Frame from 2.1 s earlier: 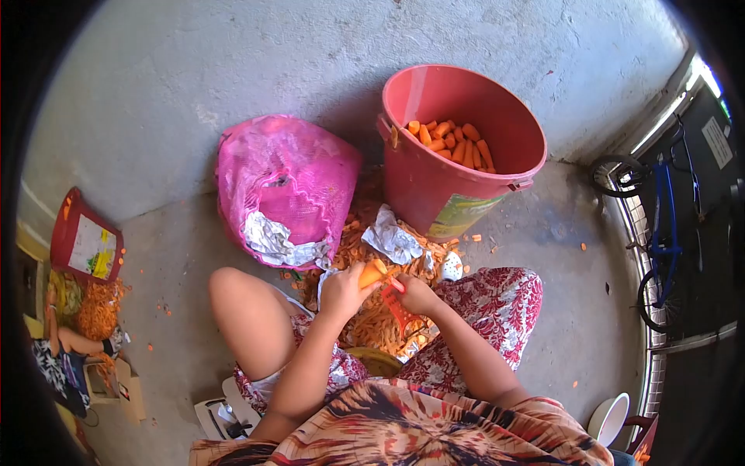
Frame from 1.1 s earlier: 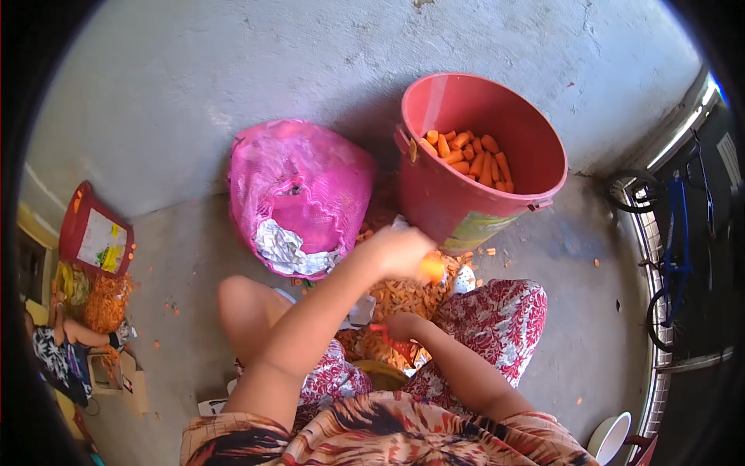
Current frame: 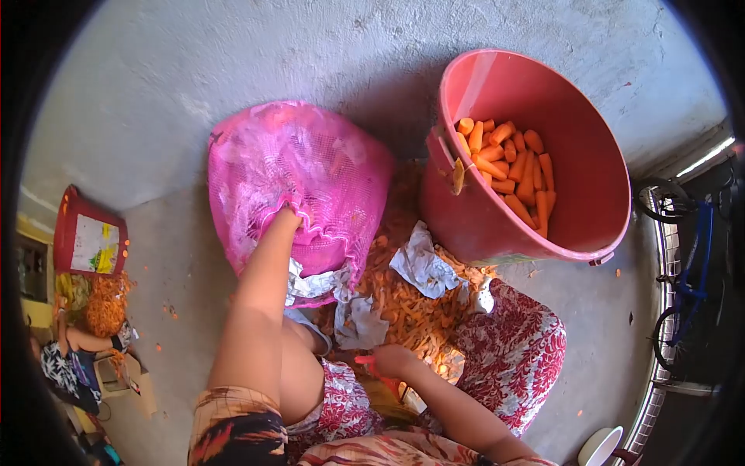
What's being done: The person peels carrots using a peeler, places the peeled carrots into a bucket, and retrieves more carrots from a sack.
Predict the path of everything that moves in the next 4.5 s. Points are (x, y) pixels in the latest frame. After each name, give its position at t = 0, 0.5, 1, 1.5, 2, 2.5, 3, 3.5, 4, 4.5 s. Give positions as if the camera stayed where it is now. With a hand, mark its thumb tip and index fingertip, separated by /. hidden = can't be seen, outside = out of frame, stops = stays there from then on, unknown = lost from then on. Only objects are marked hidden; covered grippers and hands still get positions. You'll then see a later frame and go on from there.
short thick carrot: hidden hidden (282, 196) (305, 358) (382, 410) (402, 421) (387, 404) (397, 405) stops
orange plastic peeler-grater: (388, 381) (379, 387) (381, 374) (407, 369) (460, 344) (441, 409) (456, 358) (456, 337) (418, 375) (444, 366)
red-handled knife: (357, 360) (347, 365) (352, 348) (413, 335) (504, 325) (494, 400) (500, 349) (488, 332) (458, 361) (491, 350)
left hand: (307, 220)/(300, 214) (317, 227)/(308, 221) (279, 199)/(277, 207) (280, 342)/(314, 347) (358, 412)/(391, 403) (391, 403)/(416, 413) (373, 393)/(397, 399) (381, 393)/(404, 403) (387, 398)/(405, 409) (384, 393)/(406, 397)
right hand: (377, 367)/(380, 360) (366, 369)/(369, 362) (373, 361)/(374, 351) (406, 358)/(403, 344) (479, 329)/(479, 320) (472, 398)/(486, 384) (485, 347)/(491, 340) (478, 332)/(485, 327) (448, 360)/(454, 356) (468, 350)/(469, 345)

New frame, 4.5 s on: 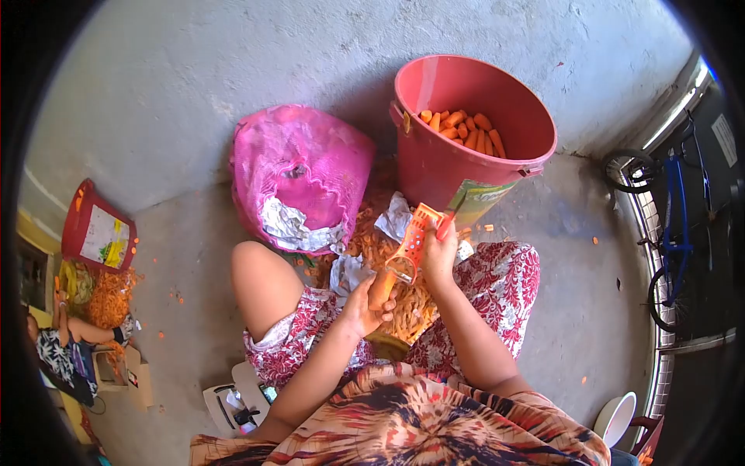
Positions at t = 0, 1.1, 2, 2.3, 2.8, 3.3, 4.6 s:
short thick carrot: (382, 288) (387, 295) (388, 295) (388, 295) (383, 286) (371, 278) (355, 253)
orange plastic peeler-grater: (416, 240) (414, 244) (409, 252) (396, 263) (450, 221) (427, 238) (388, 288)
red-handled knife: (448, 221) (444, 223) (441, 231) (423, 241) (483, 208) (462, 213) (387, 256)
left hand: (372, 273)/(390, 278) (378, 276)/(403, 287) (383, 275)/(404, 280) (381, 274)/(396, 276) (374, 271)/(391, 282) (357, 255)/(368, 265) (343, 251)/(346, 245)
right hand: (430, 221)/(431, 220) (428, 224)/(431, 224) (425, 231)/(431, 228) (408, 241)/(418, 233) (466, 206)/(466, 208) (441, 216)/(437, 218) (391, 271)/(395, 265)

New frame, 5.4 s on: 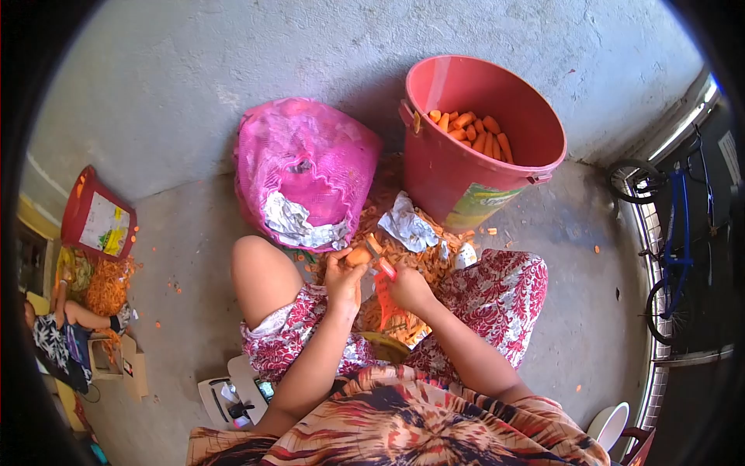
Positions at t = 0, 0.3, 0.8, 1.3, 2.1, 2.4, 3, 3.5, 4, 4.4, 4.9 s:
short thick carrot: (361, 254) (364, 252) (358, 262) (382, 292) (379, 289) (383, 295) (386, 292) (385, 291) (385, 292) (380, 291) (387, 302)
orange plastic peeler-grater: (388, 301) (391, 296) (401, 283) (409, 241) (414, 239) (396, 255) (397, 253) (395, 257) (417, 243) (426, 238) (404, 250)
red-handled knife: (382, 261) (387, 261) (402, 249) (441, 224) (445, 221) (421, 235) (424, 233) (420, 235) (446, 221) (463, 217) (435, 230)
left hand: (364, 265)/(350, 248) (362, 261)/(353, 243) (331, 251)/(346, 246) (376, 268)/(389, 272) (374, 270)/(393, 270) (378, 274)/(392, 278) (381, 273)/(393, 284) (381, 274)/(395, 282) (379, 267)/(397, 276) (376, 267)/(393, 289) (392, 281)/(395, 310)
right hand: (391, 279)/(396, 275) (395, 278)/(399, 273) (405, 265)/(411, 265) (424, 221)/(426, 222) (430, 221)/(432, 221) (409, 236)/(415, 232) (415, 232)/(417, 234) (408, 235)/(411, 237) (430, 225)/(431, 224) (441, 218)/(439, 219) (418, 229)/(418, 228)

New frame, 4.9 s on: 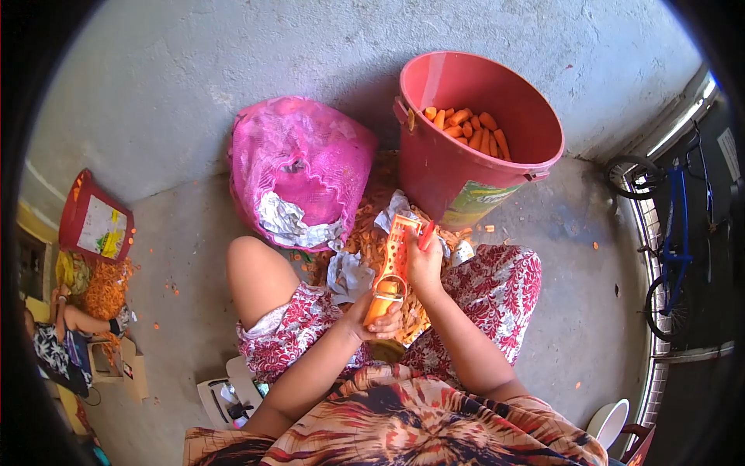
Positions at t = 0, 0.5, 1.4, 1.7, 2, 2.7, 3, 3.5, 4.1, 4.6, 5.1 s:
short thick carrot: (381, 303) (379, 304) (372, 295) (373, 293) (381, 297) (374, 285) (380, 289) (379, 299) (379, 293) (374, 294) (382, 293)
orange plastic peeler-grater: (398, 250) (417, 238) (386, 263) (382, 264) (413, 228) (416, 240) (416, 240) (434, 223) (418, 237) (390, 260) (419, 230)
red-handled knife: (430, 230) (452, 218) (419, 238) (412, 240) (440, 216) (455, 223) (451, 222) (467, 213) (457, 222) (424, 234) (446, 217)
left hand: (386, 282)/(390, 311) (379, 278)/(395, 304) (368, 263)/(384, 263) (365, 265)/(384, 261) (373, 275)/(392, 279) (364, 261)/(381, 265) (370, 264)/(385, 270) (378, 276)/(389, 284) (377, 272)/(392, 280) (372, 271)/(388, 272) (379, 274)/(395, 279)
right hand: (412, 228)/(412, 228) (434, 218)/(432, 220) (401, 240)/(402, 240) (395, 241)/(398, 239) (428, 217)/(431, 216) (434, 222)/(435, 223) (434, 222)/(435, 225) (448, 211)/(451, 211) (440, 219)/(444, 217) (402, 237)/(402, 237) (433, 218)/(434, 218)

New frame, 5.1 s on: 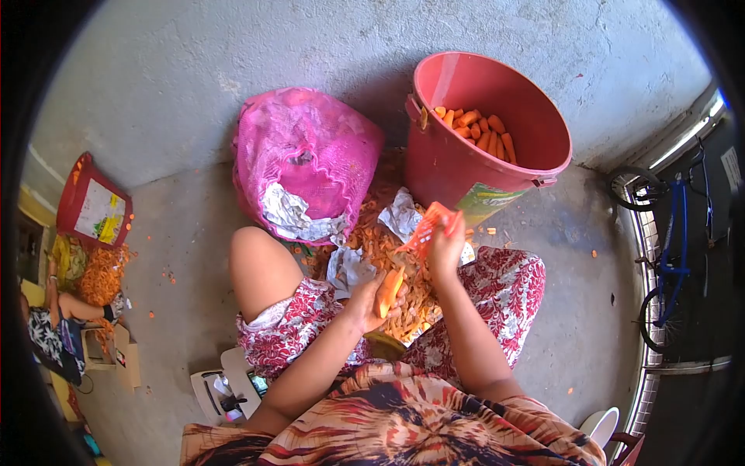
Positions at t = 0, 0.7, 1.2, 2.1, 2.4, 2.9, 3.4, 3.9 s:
short thick carrot: (389, 291) (383, 295) (387, 295) (374, 271) (365, 263) (369, 266) (362, 269) (368, 252)
orange plastic peeler-grater: (427, 230) (398, 258) (412, 246) (421, 267) (405, 301) (402, 301) (408, 286) (401, 286)
red-handled knife: (455, 218) (429, 236) (446, 228) (427, 234) (391, 274) (388, 273) (408, 253) (403, 255)
left hand: (386, 272)/(402, 278) (377, 267)/(393, 269) (380, 268)/(393, 264) (382, 278)/(382, 256) (375, 271)/(374, 250) (376, 273)/(371, 258) (379, 274)/(373, 265) (365, 255)/(362, 245)
right hand: (442, 218)/(443, 218) (413, 236)/(417, 236) (429, 226)/(431, 229) (427, 242)/(422, 238) (403, 286)/(402, 278) (399, 284)/(402, 277) (413, 272)/(417, 269) (405, 269)/(408, 264)

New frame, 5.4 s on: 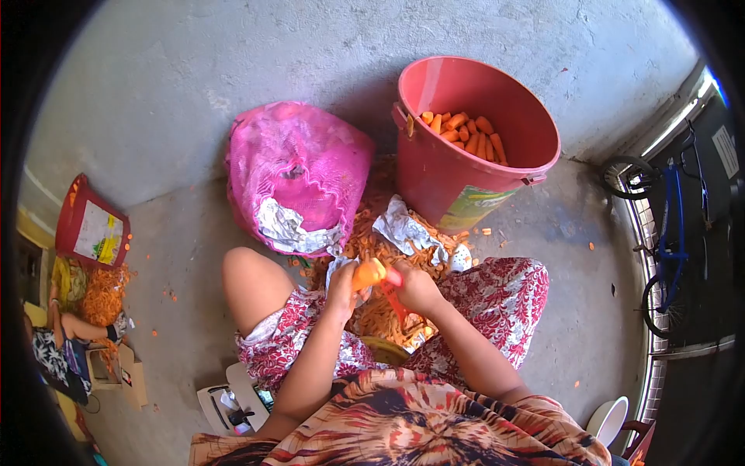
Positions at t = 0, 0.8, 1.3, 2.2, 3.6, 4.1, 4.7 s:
short thick carrot: (367, 275) (361, 273) (370, 286) (505, 71) (444, 133) stops
orange plastic peeler-grater: (396, 305) (395, 306) (410, 286) (398, 303) (412, 258) (408, 258) (402, 257)
red-handled knife: (389, 274) (380, 282) (400, 255) (377, 274) (385, 234) (380, 234) (374, 232)
left hand: (358, 263)/(370, 273) (349, 261)/(360, 266) (357, 270)/(366, 276) (420, 153)/(415, 156) (286, 204)/(284, 204) (281, 199)/(279, 197) (306, 179)/(304, 178)
right hand: (397, 285)/(399, 275) (392, 289)/(393, 278) (411, 268)/(418, 265) (398, 286)/(398, 281) (406, 241)/(407, 238) (398, 240)/(402, 237) (396, 239)/(397, 236)

